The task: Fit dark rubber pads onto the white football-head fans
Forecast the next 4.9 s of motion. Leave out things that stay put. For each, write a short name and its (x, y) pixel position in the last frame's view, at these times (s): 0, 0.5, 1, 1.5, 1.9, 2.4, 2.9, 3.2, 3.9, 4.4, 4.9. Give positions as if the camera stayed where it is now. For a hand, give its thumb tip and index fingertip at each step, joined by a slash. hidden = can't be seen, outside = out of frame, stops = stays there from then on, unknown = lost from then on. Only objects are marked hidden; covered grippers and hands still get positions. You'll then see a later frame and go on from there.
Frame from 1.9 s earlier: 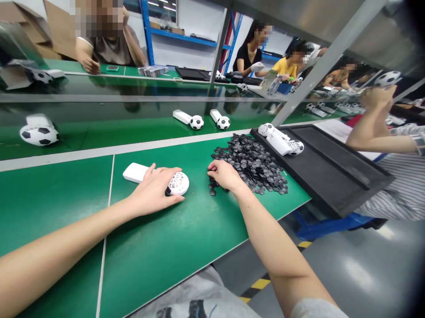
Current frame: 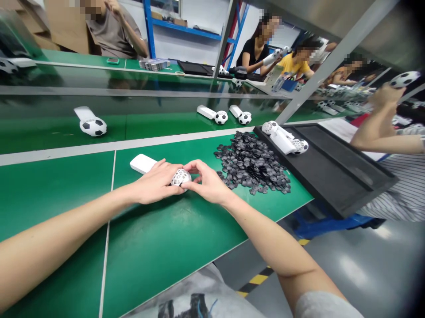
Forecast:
white football-head fan: (162, 171) (171, 172) (175, 172) (174, 172) (174, 169) (173, 167) (177, 171) (177, 172) (179, 179) (178, 177) (177, 175)
dark rubber pad: hidden (211, 175) (193, 175) (190, 179) (185, 186) (182, 184) hidden hidden hidden hidden hidden
dark rubber pad: hidden hidden hidden hidden hidden hidden (208, 175) (209, 175) (179, 190) (174, 190) (174, 190)
left hand: (185, 191)/(187, 175) (184, 194)/(184, 172) (175, 197)/(188, 176) (176, 197)/(188, 176) (189, 193)/(189, 179) (187, 190)/(189, 180) (187, 194)/(187, 175) (178, 194)/(179, 174) (165, 197)/(178, 181) (174, 194)/(178, 181) (175, 194)/(177, 181)
right hand: (181, 185)/(183, 171) (214, 174)/(215, 175) (199, 177)/(191, 174) (192, 180)/(188, 178) (187, 186)/(184, 185) (184, 185)/(188, 182) (209, 178)/(209, 176) (211, 178)/(210, 176) (181, 192)/(178, 192) (176, 191)/(176, 192) (176, 191)/(177, 191)

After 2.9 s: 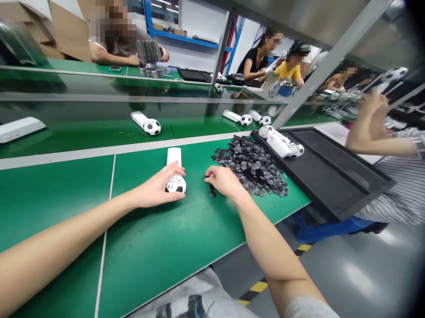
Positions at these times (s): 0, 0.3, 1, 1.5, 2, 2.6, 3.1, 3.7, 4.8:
white football-head fan: (175, 173) (175, 174) (175, 181) (174, 179) (173, 177) (153, 161) (120, 124) (183, 125) (183, 125)
white football-head fan: (20, 129) (20, 129) (20, 129) (20, 129) (20, 129) (20, 129) (20, 129) (126, 152) (176, 180)
dark rubber pad: (207, 178) (208, 178) (177, 192) (173, 192) (172, 192) hidden hidden hidden hidden
dark rubber pad: hidden hidden hidden hidden hidden hidden hidden (205, 178) (183, 184)
left hand: (185, 196)/(185, 178) (177, 196)/(177, 176) (164, 199)/(176, 183) (173, 196)/(176, 183) (173, 196)/(176, 183) (161, 178)/(162, 164) (126, 125)/(120, 120) (135, 172)/(136, 155) (188, 188)/(185, 165)
right hand: (208, 180)/(207, 179) (210, 181)/(208, 179) (179, 194)/(177, 194) (174, 193)/(174, 194) (174, 193)/(176, 193) (202, 175)/(207, 173) (217, 180)/(213, 181) (208, 177)/(205, 180) (186, 184)/(185, 182)

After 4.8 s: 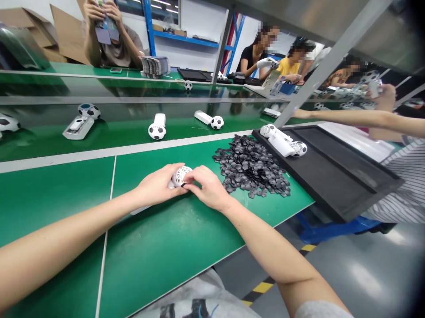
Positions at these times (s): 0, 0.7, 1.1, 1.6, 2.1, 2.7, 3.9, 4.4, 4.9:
white football-head fan: (173, 182) (178, 181) (170, 180) (165, 176) (160, 175) (161, 174) (161, 174) (170, 172) (176, 172)
dark rubber pad: hidden (221, 170) (218, 171) (186, 185) (187, 184) (182, 186) (185, 184) hidden hidden
dark rubber pad: hidden hidden hidden hidden hidden hidden hidden (207, 179) (193, 179)
left hand: (188, 189)/(185, 166) (182, 188)/(183, 165) (170, 185)/(184, 165) (180, 193)/(187, 165) (191, 189)/(187, 171) (193, 194)/(187, 173) (192, 190)/(187, 171) (184, 198)/(186, 172) (179, 196)/(187, 173)
right hand: (186, 185)/(185, 183) (223, 173)/(223, 172) (217, 175)/(216, 172) (193, 186)/(186, 189) (189, 184)/(189, 177) (187, 187)/(181, 184) (187, 186)/(192, 185) (207, 183)/(208, 180) (197, 181)/(191, 179)

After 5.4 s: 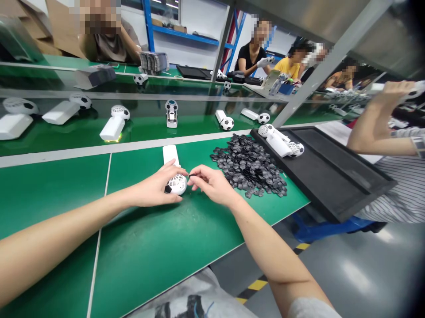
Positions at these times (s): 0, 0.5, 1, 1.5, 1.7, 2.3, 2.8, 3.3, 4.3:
white football-head fan: (174, 171) (172, 169) (177, 171) (174, 173) (178, 175) (182, 174) (181, 179) (183, 176) (157, 112)
dark rubber pad: (189, 177) (181, 186) hidden hidden hidden hidden hidden hidden hidden
dark rubber pad: hidden hidden hidden (212, 180) (196, 173) (191, 173) (178, 190) (177, 186) hidden
left hand: (180, 199)/(188, 177) (184, 192)/(187, 179) (180, 193)/(186, 180) (176, 195)/(182, 174) (166, 199)/(183, 178) (174, 194)/(181, 177) (170, 196)/(182, 180) (177, 191)/(182, 181) (159, 122)/(154, 114)
right hand: (192, 179)/(186, 178) (183, 188)/(185, 186) (207, 177)/(211, 177) (214, 181)/(213, 183) (197, 174)/(195, 174) (192, 177)/(190, 176) (180, 190)/(179, 191) (178, 188)/(179, 188) (215, 176)/(216, 171)

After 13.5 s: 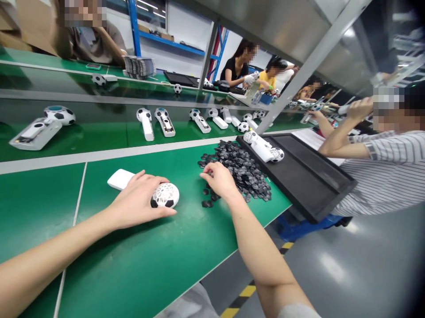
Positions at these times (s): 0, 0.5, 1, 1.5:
white football-head fan: (149, 190) (158, 185) (161, 185) (162, 180)
dark rubber pad: (203, 174) (184, 185) (173, 201) (172, 200)
left hand: (174, 208)/(170, 184) (171, 212)/(175, 188) (167, 213)/(176, 189) (174, 205)/(176, 192)
right hand: (197, 177)/(200, 177) (187, 184)/(185, 185) (177, 202)/(176, 201) (173, 201)/(180, 198)

